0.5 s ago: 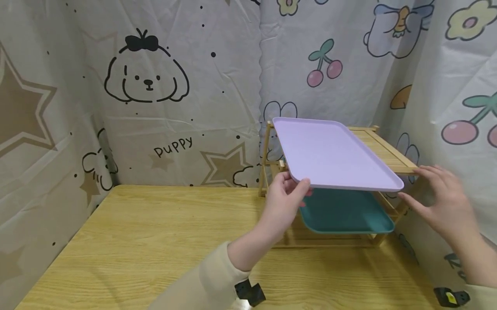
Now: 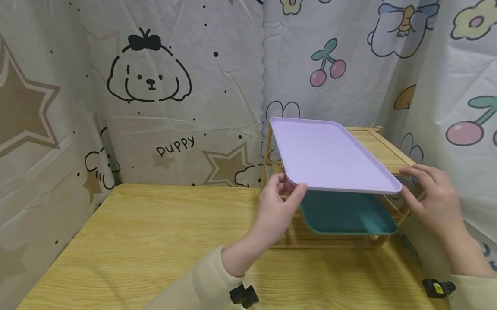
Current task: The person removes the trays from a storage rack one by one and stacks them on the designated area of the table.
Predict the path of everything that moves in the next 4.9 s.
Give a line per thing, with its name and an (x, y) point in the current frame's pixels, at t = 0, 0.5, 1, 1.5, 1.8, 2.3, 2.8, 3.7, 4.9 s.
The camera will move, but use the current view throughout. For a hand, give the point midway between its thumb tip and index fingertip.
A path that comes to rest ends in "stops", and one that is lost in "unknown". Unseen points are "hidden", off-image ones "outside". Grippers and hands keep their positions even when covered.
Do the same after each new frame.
lavender plastic tray: (325, 153) (326, 154) (324, 156) (313, 155) (305, 153) (297, 151) (286, 150) (254, 150) (199, 171)
left hand: (298, 180) (297, 171) (292, 169) (274, 163) (262, 159) (251, 155) (238, 156) (195, 153) (131, 167)

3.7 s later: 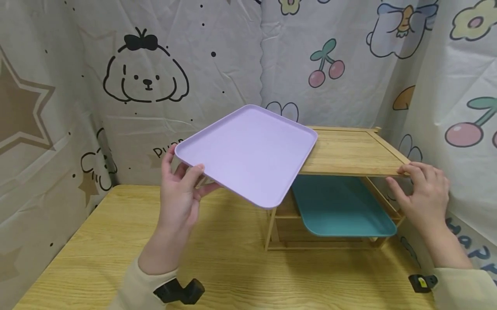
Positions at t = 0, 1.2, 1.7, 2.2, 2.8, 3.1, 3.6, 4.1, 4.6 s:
lavender plastic tray: (251, 152) (196, 172) (191, 203) (188, 218) (197, 221) (200, 219) (202, 218) (204, 219) (205, 222)
left hand: (192, 154) (126, 168) unknown

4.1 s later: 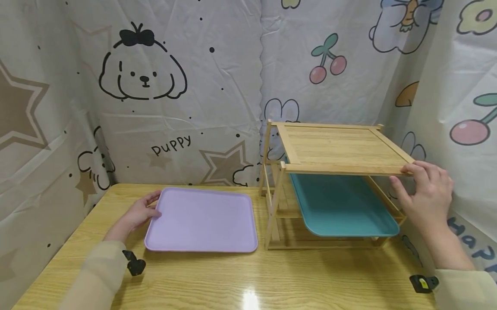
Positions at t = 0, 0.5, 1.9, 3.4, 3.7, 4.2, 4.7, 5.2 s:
left hand: (164, 201) (164, 204) (171, 197) (260, 225) (287, 233) (306, 232) (315, 225) (313, 217)

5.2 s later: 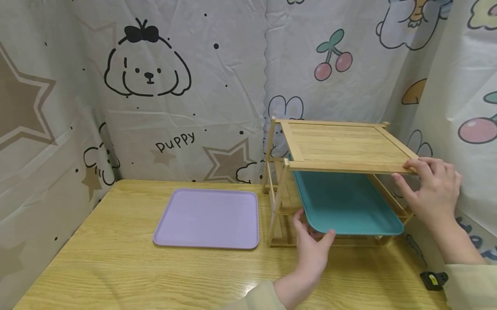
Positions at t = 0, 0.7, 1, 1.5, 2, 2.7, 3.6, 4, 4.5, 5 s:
teal plastic tray: (343, 201) (342, 212) (338, 219) (332, 225) (332, 235) (325, 241) (312, 250) (295, 257) (264, 257) (233, 255)
left hand: (316, 216) (311, 232) (302, 238) (292, 239) (279, 242) (267, 242) (241, 224) (225, 216) (201, 212) (174, 207)

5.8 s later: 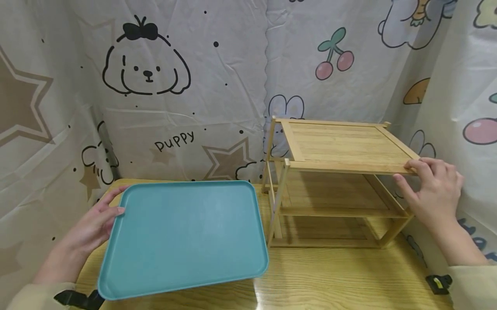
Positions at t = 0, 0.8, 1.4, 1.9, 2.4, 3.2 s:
teal plastic tray: (187, 235) (198, 214) (201, 209) (205, 208) (206, 211) (208, 215)
left hand: (131, 198) (156, 179) (164, 174) (167, 180) (167, 187) (170, 198)

